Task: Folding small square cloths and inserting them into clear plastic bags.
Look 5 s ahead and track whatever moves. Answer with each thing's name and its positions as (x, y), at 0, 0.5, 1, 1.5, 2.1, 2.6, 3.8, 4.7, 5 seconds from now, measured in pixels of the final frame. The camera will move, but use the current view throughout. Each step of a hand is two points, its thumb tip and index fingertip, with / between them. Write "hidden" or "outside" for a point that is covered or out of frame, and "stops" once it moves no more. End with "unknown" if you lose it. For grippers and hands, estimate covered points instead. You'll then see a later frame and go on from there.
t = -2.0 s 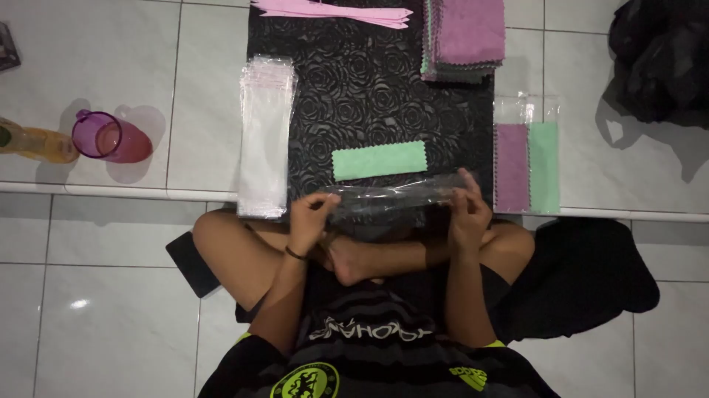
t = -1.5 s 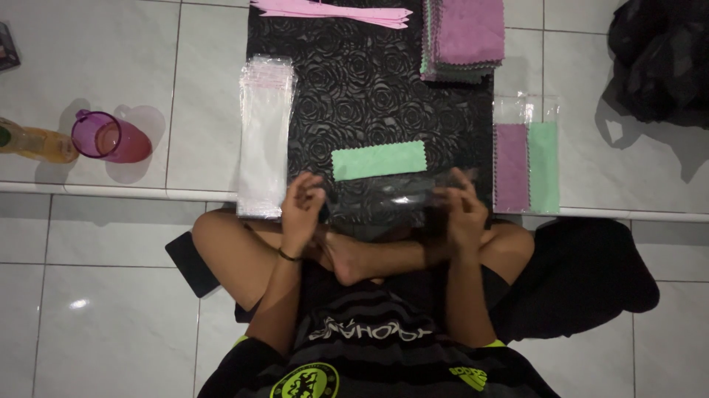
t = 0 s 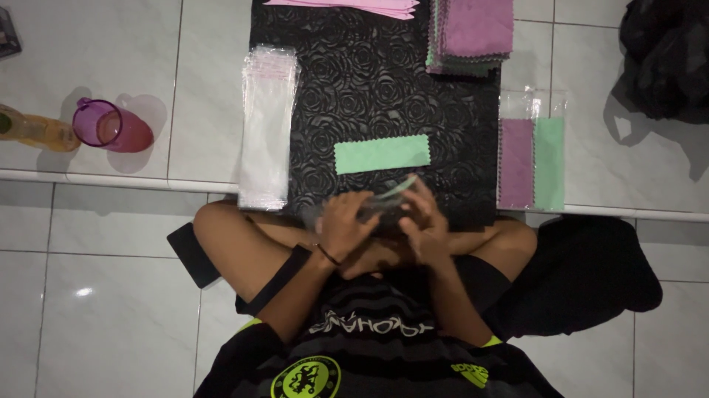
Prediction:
green cloth with zigzag edges: (382, 154) (380, 152) (385, 153) (384, 157) (384, 164) (416, 172) (429, 180) (421, 181) (413, 182)
clear plastic bag: (363, 207) (322, 195) (316, 192) (313, 192) (301, 192) (320, 190) (349, 190) (360, 183) (364, 184)
left hand: (376, 218)/(371, 195) (333, 202)/(314, 187) (328, 202)/(306, 185) (323, 201)/(304, 184) (310, 200)/(292, 181) (312, 206)/(314, 177) (338, 206)/(351, 178) (368, 197)/(362, 169) (375, 197)/(373, 172)
right hand: (395, 221)/(401, 192) (386, 161)/(384, 151) (376, 156)/(382, 134) (372, 160)/(364, 134) (357, 169)/(357, 166) (396, 172)/(394, 168) (399, 182)/(394, 180) (408, 178)/(403, 168) (401, 181)/(401, 175)

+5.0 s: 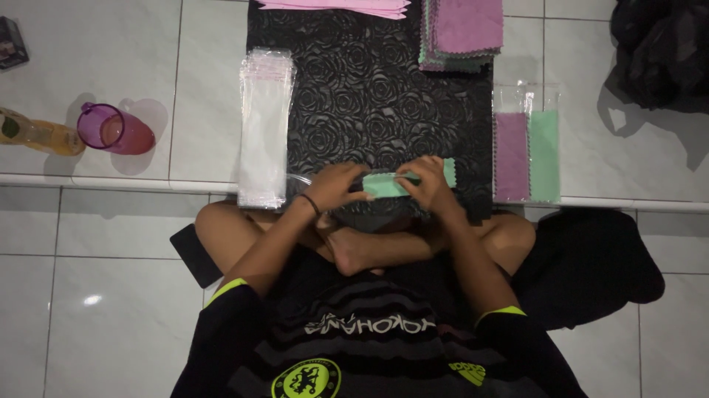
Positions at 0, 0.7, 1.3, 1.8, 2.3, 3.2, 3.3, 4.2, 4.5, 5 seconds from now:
green cloth with zigzag edges: (409, 180) (398, 187) (413, 195) (397, 208) (392, 212) (417, 208) (418, 201) (557, 146) (546, 146) (544, 151)
clear plastic bag: (360, 184) (381, 190) (407, 198) (397, 207) (391, 212) (425, 192) (424, 184) (556, 135) (547, 135) (545, 139)
left hand: (371, 196)/(369, 171) (363, 195)/(361, 187) (391, 221)/(388, 196) (389, 221)/(386, 201) (386, 225)/(387, 199) (401, 228)/(400, 217) (410, 221)/(408, 212) (381, 223)/(379, 211) (387, 227)/(386, 214) (387, 229)/(386, 215)
right hand: (398, 180)/(397, 173) (432, 191)/(427, 176) (430, 185)/(441, 169) (408, 199)/(407, 190) (402, 224)/(400, 207) (481, 186)/(491, 164) (453, 193)/(463, 176) (564, 153)/(574, 140) (554, 148)/(563, 137) (550, 151)/(558, 143)

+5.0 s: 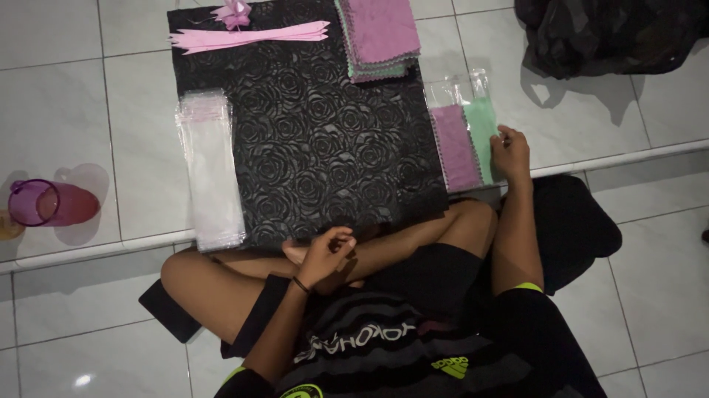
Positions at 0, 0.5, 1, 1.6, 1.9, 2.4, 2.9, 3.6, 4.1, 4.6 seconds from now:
pink cloth with pale underside: (383, 29) (383, 29) (383, 29) (383, 29) (359, 7) (357, 4) (358, 6) (262, 169) (309, 171) (315, 169)
left hand: (354, 245)/(351, 232) (333, 228)/(330, 222) (296, 175)/(292, 165) (292, 172)/(291, 166) (291, 170)/(291, 165) (291, 166)/(290, 163) (290, 168)/(290, 165) (286, 182)/(284, 174) (298, 185)/(293, 173) (312, 207)/(310, 200)
right hand: (492, 139)/(498, 130) (491, 130)/(503, 114) (376, 92)/(378, 77) (365, 63)/(369, 50) (373, 52)/(374, 46) (364, 61)/(364, 41) (371, 50)/(376, 17) (346, 122)/(334, 114) (364, 159)/(361, 144) (355, 194)/(356, 174)

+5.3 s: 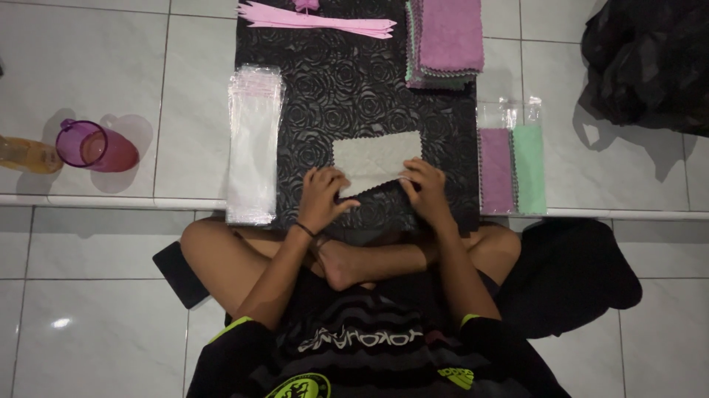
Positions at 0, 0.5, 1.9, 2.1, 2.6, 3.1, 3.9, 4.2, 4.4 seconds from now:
pink cloth with pale underside: (378, 163) (374, 180) stops
left hand: (356, 200)/(348, 187) (343, 204)/(337, 207) (338, 192)/(342, 186) (338, 190)/(341, 184) (370, 203)/(369, 185) (410, 213)/(400, 180) (367, 211)/(348, 179) stops
right hand: (400, 178)/(399, 176) (407, 199)/(404, 194) (412, 170)/(418, 172) (412, 168)/(419, 171) (412, 166)/(417, 171) (416, 165)/(418, 169) (420, 163)/(420, 165) (401, 176)/(403, 168) (364, 206)/(377, 177)

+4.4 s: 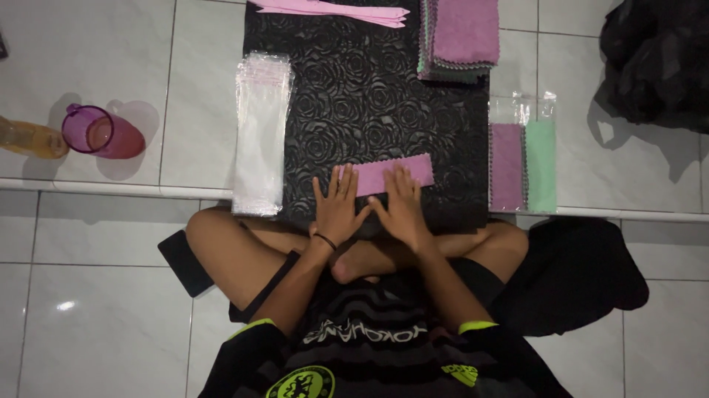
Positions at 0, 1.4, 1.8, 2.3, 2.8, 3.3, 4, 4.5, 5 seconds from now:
clear plastic bag: hidden hidden hidden (265, 128) (264, 128) (355, 150) (389, 195) (386, 199) (385, 203)
left hand: (371, 207)/(356, 171) (405, 206)/(390, 171) (357, 186)/(339, 160) (274, 106)/(262, 101) (272, 103)/(265, 103) (363, 161)/(359, 154) (393, 203)/(384, 189) (382, 205)/(383, 203) (377, 206)/(379, 204)
right hand: (371, 200)/(385, 172) (421, 179)/(424, 166) (421, 177)/(424, 164) (422, 174)/(425, 163) (422, 173)/(424, 162) (423, 182)/(424, 164) (410, 187)/(405, 192) (386, 199)/(398, 199) (401, 205)/(408, 187)

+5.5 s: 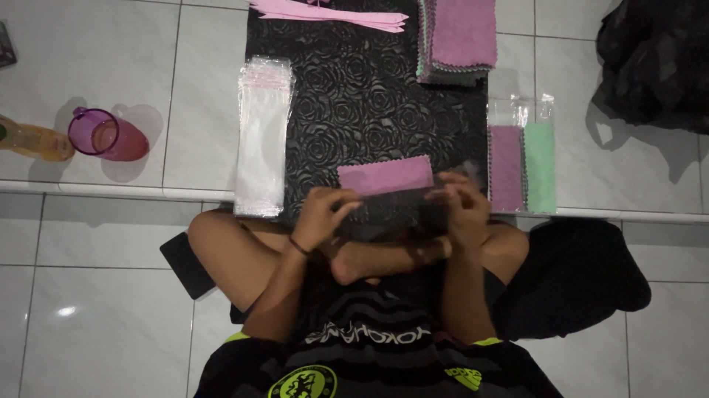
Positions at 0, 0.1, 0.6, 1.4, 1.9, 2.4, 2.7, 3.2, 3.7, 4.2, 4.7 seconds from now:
clear plastic bag: (401, 195) (401, 197) (393, 202) (386, 193) (368, 197) (353, 198) (357, 202) (327, 197) (295, 197) (295, 194) (296, 187)
left hand: (358, 206)/(358, 196) (352, 211)/(350, 194) (346, 215)/(334, 179) (322, 193)/(310, 170) (349, 197)/(320, 171) (392, 213)/(383, 178) (374, 216)/(372, 186) (328, 211)/(322, 179) (302, 208)/(294, 184) (300, 203)/(296, 180) (292, 197)/(291, 176)
right hand: (450, 189)/(445, 192) (446, 190)/(442, 194) (439, 192)/(437, 195) (440, 193)/(438, 193) (411, 199)/(412, 195) (382, 215)/(383, 208) (385, 217)/(387, 209) (390, 183)/(390, 169) (380, 182)/(382, 159) (380, 183)/(366, 157) (363, 194)/(360, 181)

